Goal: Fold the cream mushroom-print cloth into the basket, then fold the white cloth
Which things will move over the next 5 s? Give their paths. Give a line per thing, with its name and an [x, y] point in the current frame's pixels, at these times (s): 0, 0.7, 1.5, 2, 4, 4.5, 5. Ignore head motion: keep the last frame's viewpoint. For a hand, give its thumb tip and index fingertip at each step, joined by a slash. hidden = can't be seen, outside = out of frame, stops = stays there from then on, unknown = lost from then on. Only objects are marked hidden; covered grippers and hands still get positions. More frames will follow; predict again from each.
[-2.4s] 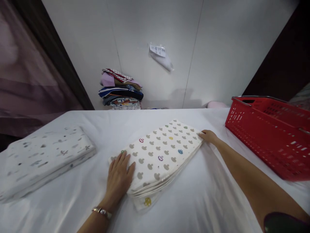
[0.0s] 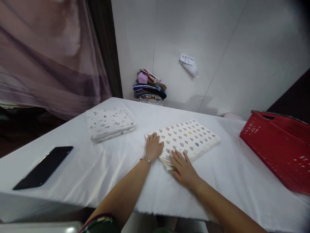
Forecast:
cream mushroom-print cloth: [183, 140] [183, 143] [185, 142] [187, 141] [178, 153] [198, 146] [193, 148]
left hand: [162, 142]/[160, 137] [151, 140]/[150, 136] [156, 153]/[157, 155] [152, 138]/[147, 134] [142, 143]/[146, 134] unknown
right hand: [171, 173]/[168, 158] [171, 174]/[167, 162] [166, 173]/[166, 165] [169, 172]/[166, 164] [177, 200]/[166, 182] [225, 148]/[216, 138] [217, 143]/[215, 139]

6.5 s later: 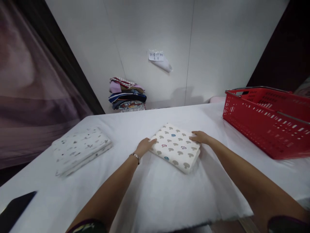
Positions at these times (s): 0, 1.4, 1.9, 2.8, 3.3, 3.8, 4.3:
cream mushroom-print cloth: [174, 148] [156, 150] stops
left hand: [156, 140]/[151, 141] [175, 149]/[170, 151] [170, 149]/[170, 151] [174, 152]/[171, 151] stops
right hand: [190, 138]/[192, 133] [176, 151]/[177, 152] stops

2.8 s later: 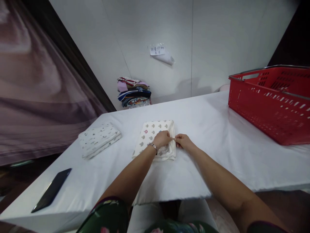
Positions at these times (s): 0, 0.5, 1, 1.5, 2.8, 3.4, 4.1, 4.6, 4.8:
left hand: [172, 139]/[169, 139] [171, 141]/[169, 139] [170, 140]/[170, 138] [170, 139]/[169, 138] [169, 139]/[169, 139] [174, 143]/[173, 141] [138, 148]/[138, 146] stops
right hand: [174, 139]/[175, 140] [174, 140]/[175, 140] [174, 140]/[175, 141] [174, 140]/[175, 140] [172, 138]/[174, 141] [171, 136]/[173, 141] [170, 139]/[173, 139] [171, 139]/[175, 130] [171, 139]/[176, 130]

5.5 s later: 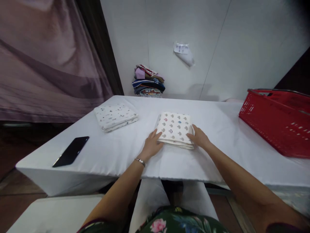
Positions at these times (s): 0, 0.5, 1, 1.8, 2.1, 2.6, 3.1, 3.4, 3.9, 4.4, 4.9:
left hand: [162, 142]/[161, 133] [168, 138]/[165, 130] [168, 137]/[165, 130] [168, 137]/[165, 130] [168, 137]/[165, 130] [168, 137]/[165, 130] [167, 137]/[164, 130] [167, 137]/[164, 130] [167, 137]/[164, 130] [167, 137]/[164, 130] [161, 128]/[157, 121]
right hand: [188, 133]/[192, 125] [178, 138]/[180, 131] [180, 123]/[185, 119] [188, 120]/[191, 122] [187, 121]/[190, 124] [186, 118]/[187, 121] [182, 114]/[186, 109] [176, 119]/[180, 116] [167, 121]/[169, 116] [176, 123]/[177, 118] [186, 127]/[189, 122]

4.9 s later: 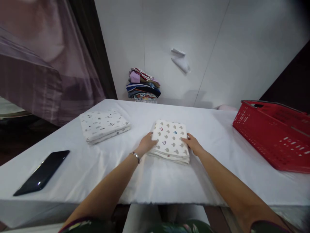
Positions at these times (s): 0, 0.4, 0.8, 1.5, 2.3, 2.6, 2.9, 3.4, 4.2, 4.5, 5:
cream mushroom-print cloth: [170, 140] [162, 139] [160, 137] [160, 136] stops
left hand: [155, 140]/[152, 132] [147, 135]/[145, 131] [158, 158]/[160, 150] [158, 158]/[160, 155] [170, 146]/[167, 144] [168, 144]/[167, 145] [171, 145]/[168, 144] [171, 143]/[168, 144] [172, 142]/[169, 143] [174, 143]/[170, 143] [172, 140]/[168, 142]
right hand: [182, 139]/[185, 133] [185, 139]/[183, 136] [182, 129]/[180, 130] [179, 129]/[178, 128] [179, 139]/[181, 141] [176, 140]/[178, 143] stops

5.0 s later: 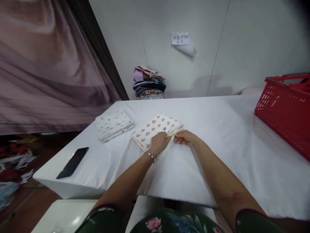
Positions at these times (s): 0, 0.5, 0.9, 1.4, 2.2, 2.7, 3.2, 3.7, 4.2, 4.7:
left hand: [169, 136]/[166, 138] [170, 137]/[167, 138] [171, 139]/[167, 138] [169, 139]/[167, 137] [167, 146]/[170, 143] [175, 136]/[173, 134] [175, 131]/[174, 131] [175, 136]/[175, 134] [173, 141]/[174, 140] [161, 141]/[159, 136]
right hand: [174, 136]/[175, 138] [174, 135]/[176, 136] [178, 128]/[177, 130] [179, 126]/[179, 123] [179, 126]/[179, 124] [181, 128]/[181, 124] [182, 126]/[180, 125] [183, 127]/[180, 125] [180, 127]/[179, 125] [179, 128]/[179, 127]

